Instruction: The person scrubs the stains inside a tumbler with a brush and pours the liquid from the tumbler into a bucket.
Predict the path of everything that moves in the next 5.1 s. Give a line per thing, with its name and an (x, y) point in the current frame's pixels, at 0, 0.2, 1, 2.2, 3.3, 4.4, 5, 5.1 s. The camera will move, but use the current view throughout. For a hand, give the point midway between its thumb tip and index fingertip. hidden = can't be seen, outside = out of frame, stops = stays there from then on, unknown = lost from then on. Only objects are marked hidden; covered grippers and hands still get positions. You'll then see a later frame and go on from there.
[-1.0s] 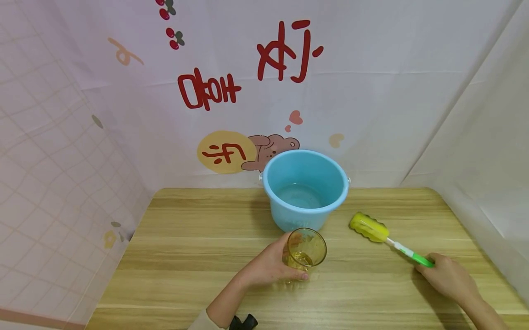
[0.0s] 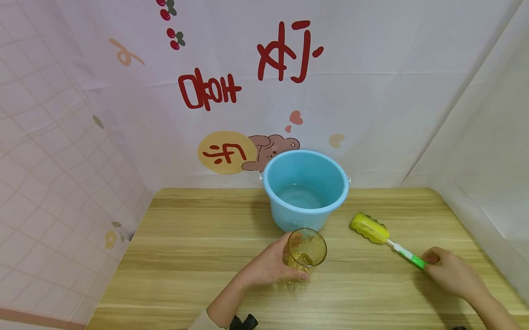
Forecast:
amber glass tumbler: (304, 254) (304, 254) (304, 254) (304, 254) (304, 254) (299, 252) (287, 248) (284, 246)
left hand: (309, 254) (309, 254) (310, 254) (309, 254) (309, 255) (305, 255) (294, 249) (290, 247)
right hand: (426, 262) (424, 253) (404, 227) (359, 201) (344, 189) stops

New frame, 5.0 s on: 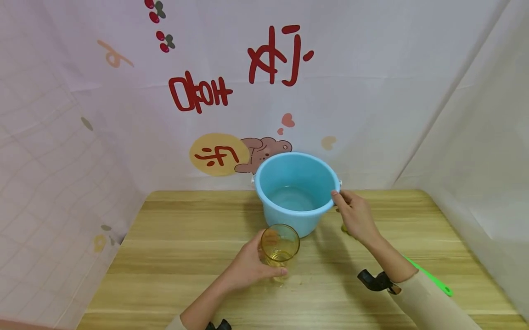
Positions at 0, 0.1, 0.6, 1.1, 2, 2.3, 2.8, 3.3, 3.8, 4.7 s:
amber glass tumbler: (279, 250) (275, 249) (257, 240) (250, 233) (238, 207) (233, 197) (235, 187) (240, 183) (246, 179) (251, 177)
left hand: (285, 252) (282, 249) (264, 241) (255, 234) (243, 208) (237, 198) (240, 187) (245, 184) (249, 176) (258, 174)

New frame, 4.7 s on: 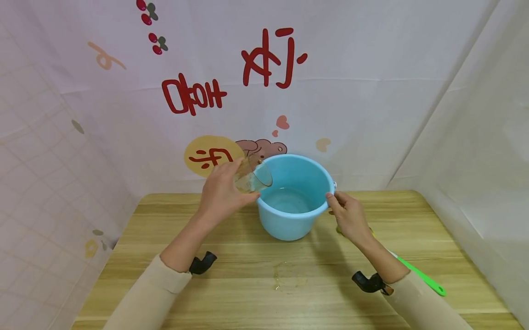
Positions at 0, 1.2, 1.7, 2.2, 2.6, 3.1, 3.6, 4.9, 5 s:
left hand: (252, 177) (258, 178) (261, 179) stops

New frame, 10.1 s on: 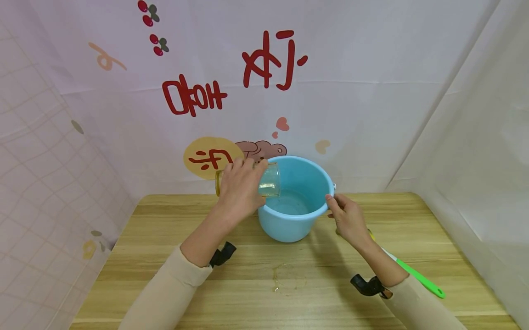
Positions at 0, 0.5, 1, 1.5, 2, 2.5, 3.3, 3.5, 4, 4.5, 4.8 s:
amber glass tumbler: (248, 182) (249, 181) (250, 181) (249, 181) (246, 182) (246, 182) (243, 181) (242, 182) (235, 188) (232, 195) (234, 200)
left hand: (267, 181) (267, 182) (268, 182) (268, 182) (264, 179) (257, 179) (246, 179) (245, 180) (239, 186) (236, 192) (237, 198)

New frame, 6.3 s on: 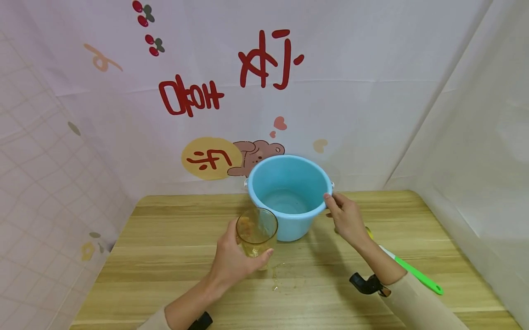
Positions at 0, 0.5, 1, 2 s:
amber glass tumbler: (257, 235) (272, 244) (284, 252) (295, 264)
left hand: (262, 236) (277, 245) (289, 254) (299, 270)

